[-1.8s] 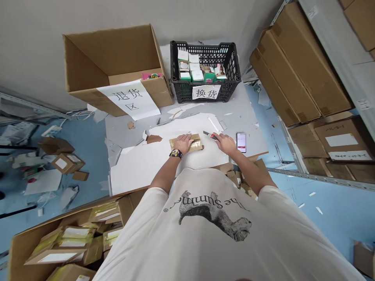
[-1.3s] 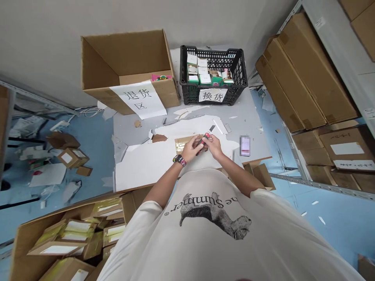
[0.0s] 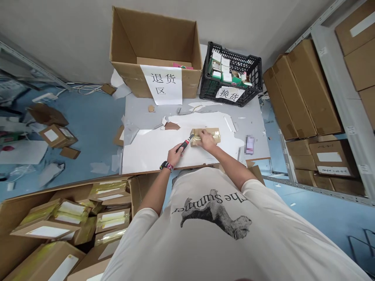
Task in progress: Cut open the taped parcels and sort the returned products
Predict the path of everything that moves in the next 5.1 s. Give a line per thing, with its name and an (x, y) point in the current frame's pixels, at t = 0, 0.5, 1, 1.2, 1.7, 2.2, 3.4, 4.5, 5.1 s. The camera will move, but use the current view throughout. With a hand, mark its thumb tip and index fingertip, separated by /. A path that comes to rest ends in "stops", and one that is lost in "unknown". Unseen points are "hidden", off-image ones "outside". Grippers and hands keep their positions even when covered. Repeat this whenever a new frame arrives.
red and black utility knife: (184, 145) (182, 142) (184, 142) (179, 141) (171, 141) (181, 145) (184, 141) (173, 136) (173, 146)
left hand: (184, 147)/(184, 144) (182, 144)/(183, 141) (183, 144)/(183, 143) (178, 140)/(178, 139) (174, 145)/(168, 139) (181, 150)/(179, 143) (180, 148)/(181, 141) (169, 144)/(168, 137) (186, 138)/(189, 135)
right hand: (198, 144)/(197, 136) (198, 143)/(199, 136) (200, 140)/(199, 139) (200, 140)/(198, 136) (201, 137)/(199, 128) (199, 135)/(198, 127) (199, 133)/(198, 128) (199, 135)/(198, 131) (211, 133)/(207, 132)

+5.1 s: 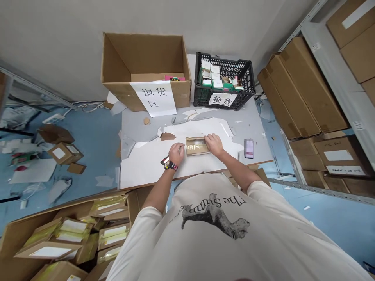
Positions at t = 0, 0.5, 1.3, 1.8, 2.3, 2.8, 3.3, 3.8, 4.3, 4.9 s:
white packing paper: hidden (202, 143) (202, 143) (202, 143) (202, 143) (202, 143) (196, 146) (202, 146) (201, 146) (198, 150)
left hand: (182, 148)/(185, 144) (193, 149)/(196, 147) (197, 155)/(193, 153) (191, 154)/(194, 139) (193, 158)/(192, 136) (192, 156)/(192, 138) (193, 157)/(192, 137) (199, 153)/(204, 143) (200, 155)/(201, 152) (197, 158)/(199, 152)
right hand: (207, 140)/(203, 139) (205, 150)/(204, 145) (208, 150)/(205, 148) (211, 149)/(209, 146) (211, 157)/(208, 136) (207, 152)/(207, 140) (204, 150)/(201, 151) (207, 148)/(205, 144) (210, 149)/(207, 145) (210, 149)/(205, 143)

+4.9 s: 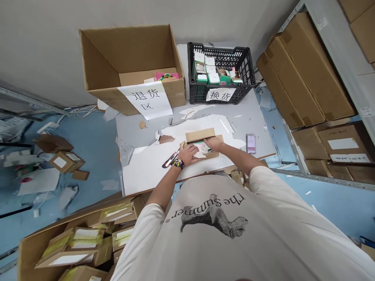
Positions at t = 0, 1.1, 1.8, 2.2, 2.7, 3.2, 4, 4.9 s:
small taped cardboard parcel: (202, 146) (203, 147) (198, 147) (199, 147) (203, 143) (202, 145) (208, 141) (209, 142)
green product box: (203, 148) hidden (192, 147) (195, 146) (199, 143) (198, 146) (202, 140) (224, 132)
white packing paper: (199, 152) (205, 143) (204, 147) (203, 143) (201, 138) (232, 114) stops
left hand: (199, 158)/(200, 152) (203, 151)/(201, 146) (196, 159)/(197, 155) (195, 160)/(195, 158) (194, 157)/(194, 156) (191, 159)/(191, 158) (194, 147)/(194, 148) (204, 141)/(204, 142)
right hand: (211, 147)/(205, 142) (208, 146)/(206, 143) (198, 146)/(194, 144) (200, 147)/(193, 143) (200, 147)/(197, 143) (203, 150)/(197, 144) (207, 146)/(202, 137) (221, 135)/(225, 124)

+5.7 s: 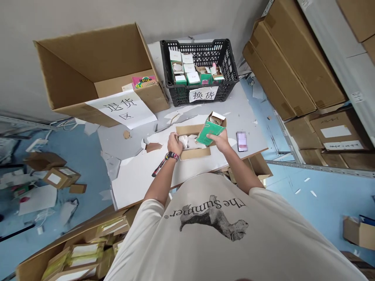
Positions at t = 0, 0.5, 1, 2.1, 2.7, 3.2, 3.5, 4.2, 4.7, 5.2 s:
small taped cardboard parcel: (193, 142) (186, 136) (186, 141) (177, 165) stops
green product box: (211, 130) (206, 120) (207, 121) (192, 167) (194, 163) (193, 165) (194, 163) (190, 163) (189, 163) (186, 162)
white packing paper: (190, 142) (190, 142) (182, 137) stops
left hand: (179, 143)/(179, 136) (174, 138)/(173, 130) (197, 139)/(194, 142) (195, 167)/(190, 159) (193, 164)/(190, 155) (194, 165)/(190, 153) (193, 164)/(189, 154) (193, 165)/(189, 154) (191, 164)/(189, 155) (190, 164)/(185, 153)
right hand: (205, 134)/(211, 125) (201, 123)/(208, 115) (201, 124)/(208, 114) (189, 173)/(193, 158) (195, 166)/(195, 153) (200, 160)/(194, 159) (203, 160)/(197, 159) (191, 164)/(191, 152) (189, 165)/(191, 157) (188, 162)/(191, 155)

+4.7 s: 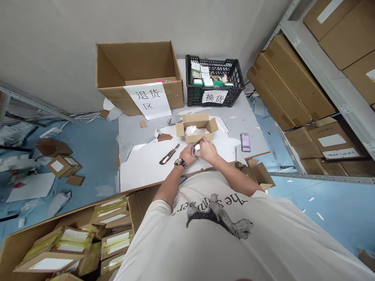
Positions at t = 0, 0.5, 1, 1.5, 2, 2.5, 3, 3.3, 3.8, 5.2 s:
pink bottle with silver lid: (197, 147) (198, 143) (195, 147) (197, 140) (199, 131) (196, 131) (191, 118) (191, 126) (195, 132) (203, 134)
left hand: (196, 156)/(195, 147) (196, 155)/(192, 144) (199, 153)/(198, 143) (196, 153)/(193, 141) (193, 147)/(187, 135) (187, 127)/(195, 129) (185, 133)/(170, 116) (196, 141)/(180, 125) (193, 153)/(174, 143) (192, 152)/(188, 140)
right hand: (197, 152)/(199, 146) (196, 147)/(199, 142) (195, 150)/(195, 145) (200, 139)/(202, 135) (206, 129)/(206, 122) (201, 134)/(198, 118) (211, 116)/(213, 101) (204, 119)/(206, 110) (195, 131)/(206, 105) (209, 137)/(212, 120)

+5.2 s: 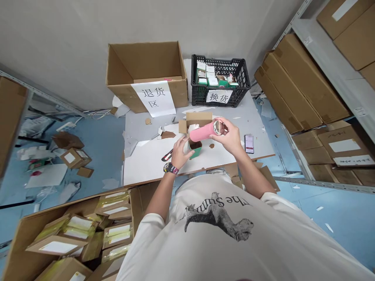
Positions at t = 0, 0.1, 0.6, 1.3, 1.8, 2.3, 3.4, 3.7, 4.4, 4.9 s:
green product box: (195, 148) (195, 148) (195, 149) (193, 149) (193, 149) (195, 150) (219, 56) (230, 48) (220, 68) (219, 73)
pink bottle with silver lid: (204, 132) (207, 131) (201, 139) (195, 146) (193, 148) (194, 149) hidden hidden hidden hidden
left hand: (193, 150)/(190, 138) (194, 152)/(193, 140) (195, 152)/(192, 142) (194, 152)/(193, 142) (194, 154)/(194, 143) (195, 155)/(194, 145) (220, 59)/(211, 38) (232, 51)/(226, 34) (219, 72)/(220, 61) (217, 72)/(217, 62)
right hand: (210, 136)/(214, 119) (212, 136)/(215, 120) (203, 142)/(204, 128) (195, 149)/(196, 143) (194, 150)/(194, 146) (203, 151)/(197, 144) (229, 131)/(226, 129) (241, 91)/(236, 90) unknown

